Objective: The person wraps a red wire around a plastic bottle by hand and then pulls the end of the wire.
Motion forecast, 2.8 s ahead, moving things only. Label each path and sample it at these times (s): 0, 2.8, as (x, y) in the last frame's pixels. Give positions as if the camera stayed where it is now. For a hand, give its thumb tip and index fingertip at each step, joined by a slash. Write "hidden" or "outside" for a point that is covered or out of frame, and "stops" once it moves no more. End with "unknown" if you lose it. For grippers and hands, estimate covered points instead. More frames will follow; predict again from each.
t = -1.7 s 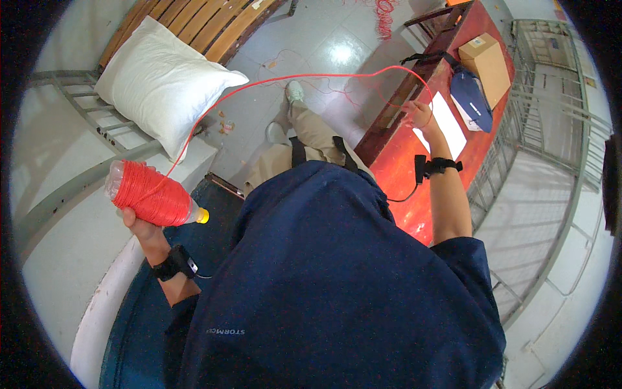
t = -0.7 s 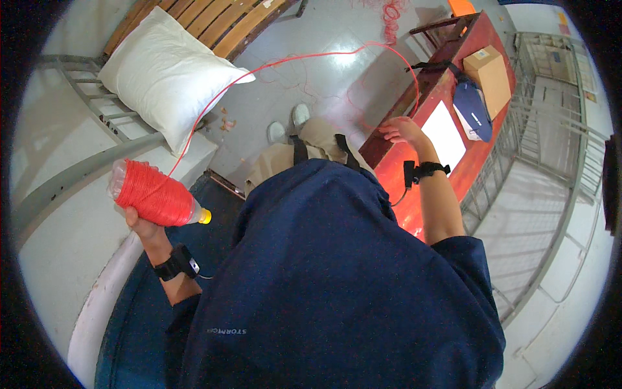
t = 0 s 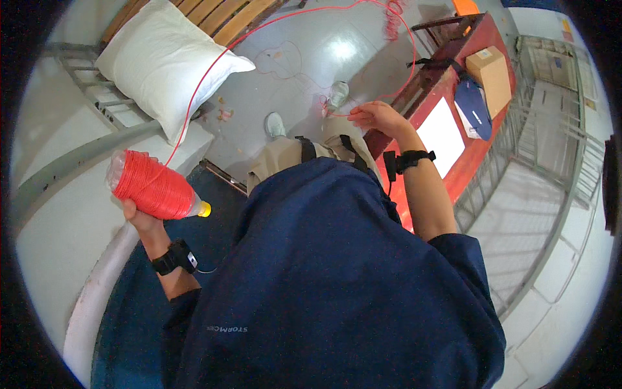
long red wire: (316, 10) outside

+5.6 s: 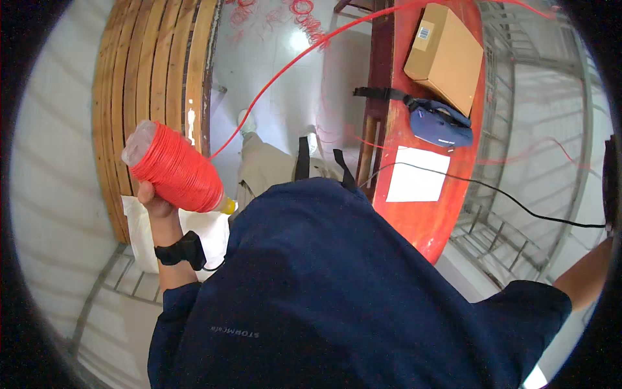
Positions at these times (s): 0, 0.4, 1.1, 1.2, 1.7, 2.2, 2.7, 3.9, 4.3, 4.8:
plastic bottle wrapped in red wire: (176, 169) (171, 171) (236, 137) (242, 140) (287, 152) (274, 154) (258, 151) (194, 98) (204, 119) (180, 145)
long red wire: hidden hidden (306, 119) (314, 135) (424, 158) (347, 125) (306, 117) (261, 43) (270, 71) (244, 86)
left hand: (144, 187)/(160, 130) (132, 181)/(158, 127) (171, 113)/(240, 60) (188, 122)/(248, 61) (127, 134)/(301, 48) (152, 104)/(287, 75) (137, 102)/(266, 65) (74, 73)/(261, 5) (72, 110)/(267, 21) (60, 151)/(226, 32)

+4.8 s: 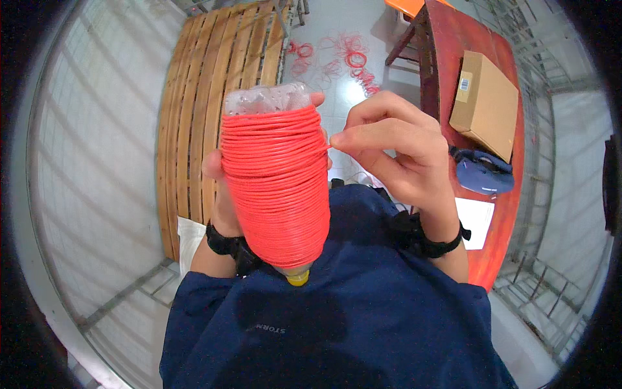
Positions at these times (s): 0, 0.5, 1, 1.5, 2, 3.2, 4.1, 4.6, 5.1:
plastic bottle wrapped in red wire: (276, 181) (263, 182) (275, 180) (279, 180) (279, 182) (271, 183) (287, 176) (285, 177) (279, 179)
long red wire: (328, 147) (301, 141) (303, 147) (313, 169) (326, 158) (319, 161) (330, 150) (320, 159) (314, 153)
left hand: (174, 161)/(309, 99) (176, 162)/(288, 102) (194, 154)/(280, 114) (197, 159)/(290, 118) (197, 156)/(305, 107) (174, 163)/(292, 103) (212, 162)/(317, 101) (200, 159)/(299, 114) (192, 168)/(301, 106)
right hand: (353, 149)/(337, 137) (324, 149)/(307, 137) (331, 156)/(310, 141) (334, 174)/(319, 161) (353, 165)/(333, 154) (344, 162)/(328, 153) (341, 161)/(338, 142) (329, 167)/(326, 153) (329, 155)/(318, 145)

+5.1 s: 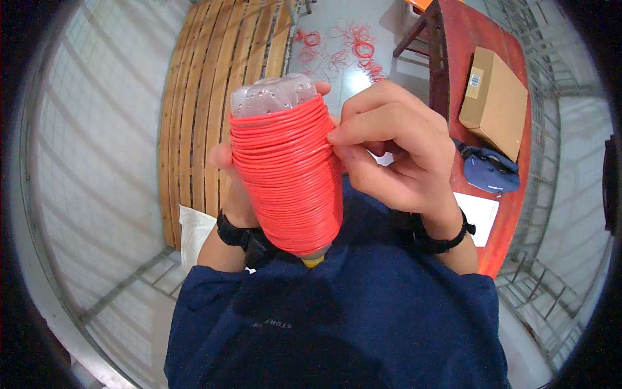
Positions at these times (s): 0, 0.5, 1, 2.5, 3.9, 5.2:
plastic bottle wrapped in red wire: (289, 169) (302, 166) (300, 167) (289, 160) (299, 164) (306, 171)
long red wire: (329, 143) (342, 149) (350, 141) (340, 128) (326, 131) (349, 167)
left hand: (193, 157)/(313, 92) (212, 135)/(314, 102) (202, 138)/(328, 99) (215, 112)/(315, 93) (215, 117)/(313, 101) (232, 122)/(320, 109)
right hand: (344, 146)/(335, 134) (370, 151)/(353, 142) (372, 151)/(358, 140) (362, 137)/(353, 129) (357, 142)/(337, 128) (383, 169)/(361, 163)

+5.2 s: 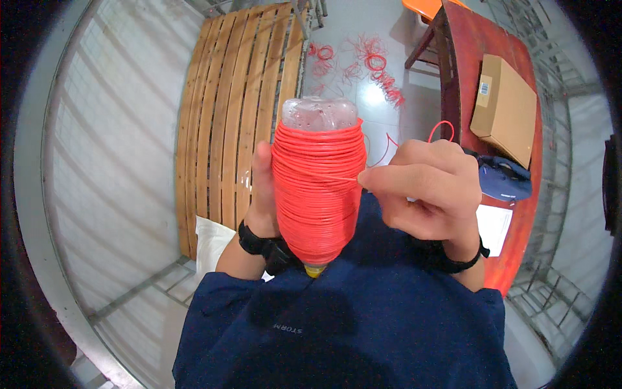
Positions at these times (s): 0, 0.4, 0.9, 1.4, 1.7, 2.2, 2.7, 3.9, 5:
plastic bottle wrapped in red wire: (318, 183) (311, 185) (300, 184) (301, 183) (294, 182) (290, 189) (290, 191) (307, 171) (270, 179)
long red wire: (356, 179) (348, 171) (333, 163) (318, 171) (335, 165) (328, 185) (316, 180) (361, 155) (375, 150)
left hand: (247, 137)/(331, 123) (234, 132)/(336, 112) (207, 158)/(322, 101) (226, 160)/(315, 116) (193, 170)/(321, 90) (210, 182)/(336, 104) (202, 196)/(330, 110) (209, 142)/(326, 107) (204, 215)/(261, 106)
right hand: (389, 180)/(366, 174) (376, 176)/(354, 166) (357, 171)/(341, 158) (360, 179)/(329, 168) (367, 168)/(341, 157) (361, 193)/(335, 185) (345, 186)/(325, 178) (373, 163)/(375, 143) (409, 150)/(396, 127)

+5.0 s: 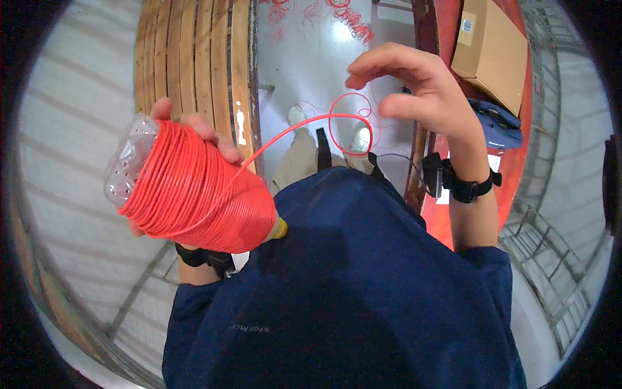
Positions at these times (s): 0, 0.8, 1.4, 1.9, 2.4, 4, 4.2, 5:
plastic bottle wrapped in red wire: (192, 185) (250, 111) (267, 123) (233, 116) (234, 112) (243, 133) (249, 127) (254, 140)
long red wire: (326, 117) (347, 75) (311, 148) (298, 127) (308, 139) hidden (283, 205) (308, 152)
left hand: (137, 249)/(166, 94) (215, 90)/(250, 78) (251, 105)/(270, 109) (213, 110)/(242, 103) (226, 97)/(245, 100) (244, 125)/(254, 116) (250, 119)/(260, 110) (253, 122)/(270, 127)
right hand: (374, 110)/(355, 79) (392, 116)/(387, 117) (348, 116)/(359, 119) (313, 106)/(313, 103) (316, 85)/(312, 82) unknown

